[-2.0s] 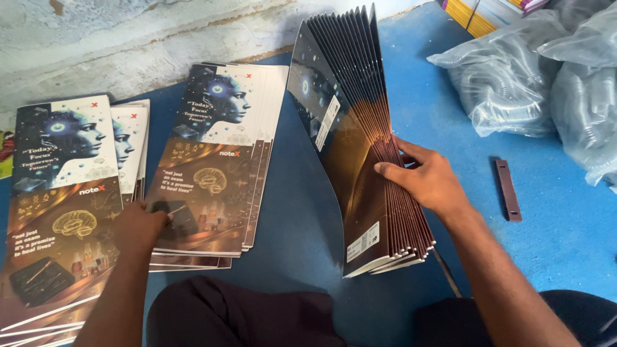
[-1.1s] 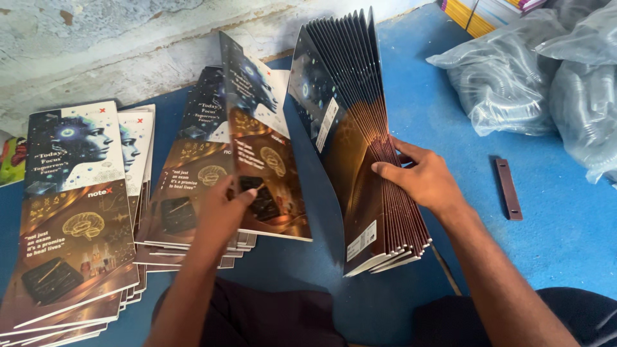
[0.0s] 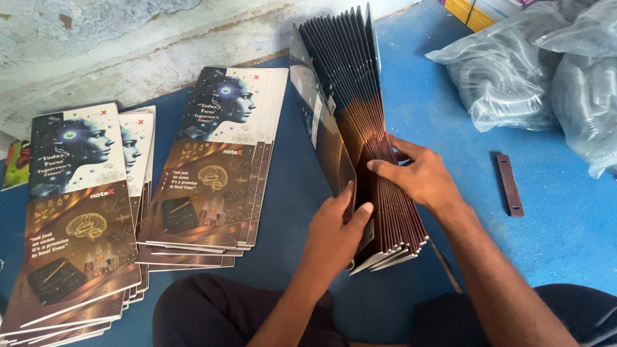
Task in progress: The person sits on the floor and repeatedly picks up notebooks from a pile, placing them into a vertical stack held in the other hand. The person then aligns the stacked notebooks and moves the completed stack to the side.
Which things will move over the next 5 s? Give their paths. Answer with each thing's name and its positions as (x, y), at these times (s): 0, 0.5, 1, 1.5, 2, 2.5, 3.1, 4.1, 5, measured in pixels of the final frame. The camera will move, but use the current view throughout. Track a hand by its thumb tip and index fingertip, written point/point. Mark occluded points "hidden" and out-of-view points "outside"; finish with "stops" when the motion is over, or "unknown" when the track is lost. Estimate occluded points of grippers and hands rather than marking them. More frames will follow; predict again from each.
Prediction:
bundle of long printed notebooks: (373, 143) (368, 143) (364, 143) (365, 143) (364, 141) (360, 142) (362, 141) (363, 141) (370, 143)
long blue and brown notebook: (205, 153) (205, 153) (205, 153) (205, 153) (205, 153) (203, 153) (210, 156) (267, 142) (320, 147)
left hand: (369, 207)/(353, 182) (380, 199)/(363, 181) (373, 198)/(365, 185) (256, 199)/(264, 177) (200, 198)/(192, 188) (186, 217)/(160, 212) (190, 216)/(166, 201) (268, 188)/(251, 157) (354, 209)/(347, 170)

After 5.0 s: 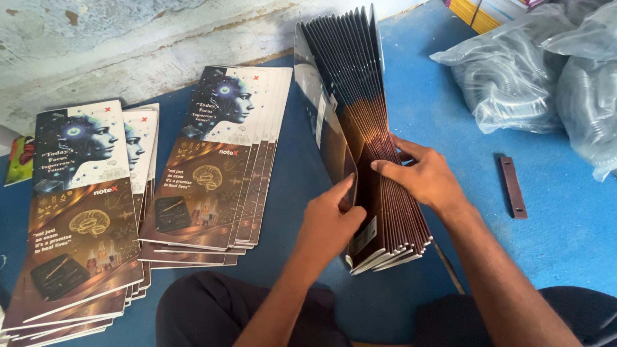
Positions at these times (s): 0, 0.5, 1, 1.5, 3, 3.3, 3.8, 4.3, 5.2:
long blue and brown notebook: (200, 153) (200, 153) (200, 153) (200, 153) (201, 153) (212, 153) (234, 145) (260, 142) (314, 144)
left hand: (359, 209)/(352, 170) (376, 203)/(364, 179) (380, 200)/(369, 185) (293, 201)/(301, 173) (182, 217)/(152, 206) (182, 212)/(164, 198) (215, 193)/(203, 181) (257, 186)/(235, 161) (348, 200)/(341, 165)

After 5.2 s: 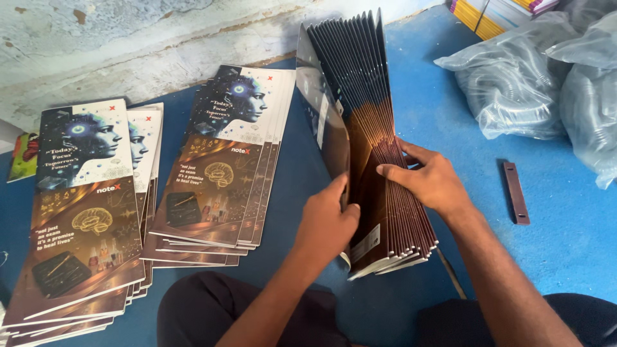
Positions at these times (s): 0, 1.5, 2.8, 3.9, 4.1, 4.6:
long blue and brown notebook: (326, 145) (339, 153) hidden hidden hidden hidden
long blue and brown notebook: (211, 150) (211, 150) (209, 150) (234, 142) (244, 140) (295, 149)
left hand: (355, 202)/(348, 167) (372, 193)/(370, 189) (197, 207)/(166, 191) (212, 192)/(198, 181) (230, 190)/(219, 168) (299, 190)/(285, 153)

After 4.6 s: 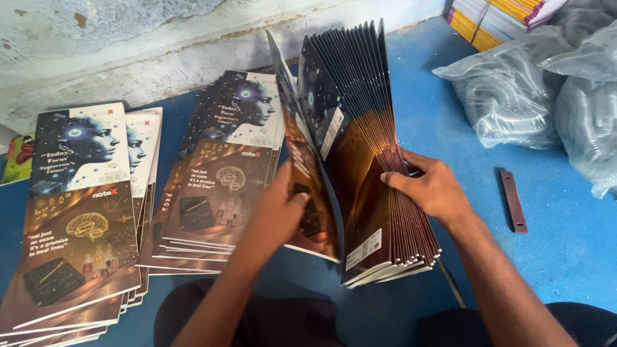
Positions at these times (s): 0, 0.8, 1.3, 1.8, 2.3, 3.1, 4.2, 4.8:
bundle of long printed notebooks: (374, 154) (375, 155) (371, 156) (369, 156) (370, 154) (383, 150) (373, 115) (356, 161)
long blue and brown notebook: (305, 154) (342, 159) (342, 161) hidden hidden hidden hidden hidden
left hand: (303, 195)/(289, 158) (384, 212)/(366, 181) (392, 205)/(371, 184) (378, 209)/(381, 189) (353, 204)/(360, 193) (324, 133)/(363, 87) (328, 116)/(335, 113) (330, 198)/(335, 172)
right hand: (385, 177)/(402, 149) (383, 176)/(400, 149) (389, 165)/(402, 148) (365, 183)/(405, 162) (372, 172)/(400, 161) (413, 172)/(413, 157) (429, 123)/(416, 106) (416, 183)/(400, 167)

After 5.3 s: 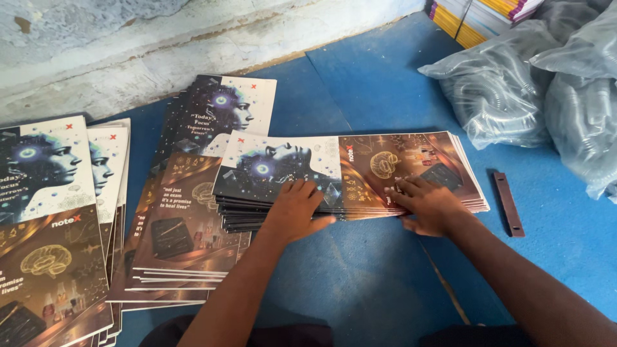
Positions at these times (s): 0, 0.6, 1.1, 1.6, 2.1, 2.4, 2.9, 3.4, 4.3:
left hand: (332, 219)/(319, 195) (308, 184)/(267, 156) (304, 189)/(266, 163) (301, 187)/(269, 164) (288, 184)/(256, 163) (286, 186)/(249, 167) (283, 189)/(247, 167) (282, 188)/(247, 167) (333, 177)/(319, 159)
right hand: (406, 224)/(390, 190) (375, 202)/(391, 187) (351, 177)/(368, 177) (305, 191)/(315, 169) (310, 192)/(318, 169) (310, 193)/(318, 169) (312, 196)/(320, 171) (346, 201)/(355, 165) (345, 204)/(357, 168)

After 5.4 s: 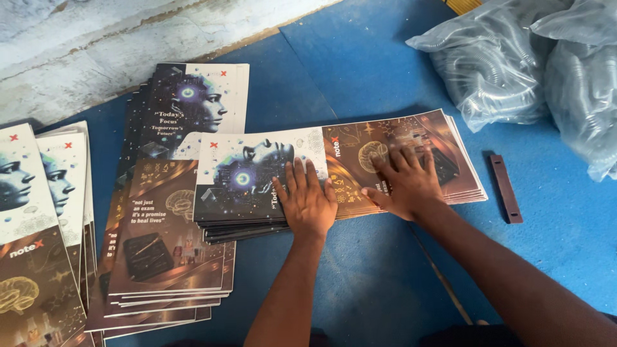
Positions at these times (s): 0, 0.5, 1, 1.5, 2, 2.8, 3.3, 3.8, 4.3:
left hand: (326, 181)/(305, 161) (326, 182)/(305, 162) (326, 182)/(303, 162) (377, 176)/(369, 150) (381, 172)/(366, 155) (381, 173)/(367, 155) (379, 181)/(364, 160) (341, 201)/(318, 161) (340, 202)/(317, 161)
right hand: (362, 192)/(375, 153) (386, 189)/(399, 149) (387, 191)/(398, 150) (388, 190)/(398, 152) (391, 183)/(395, 151) (411, 182)/(427, 143) stops

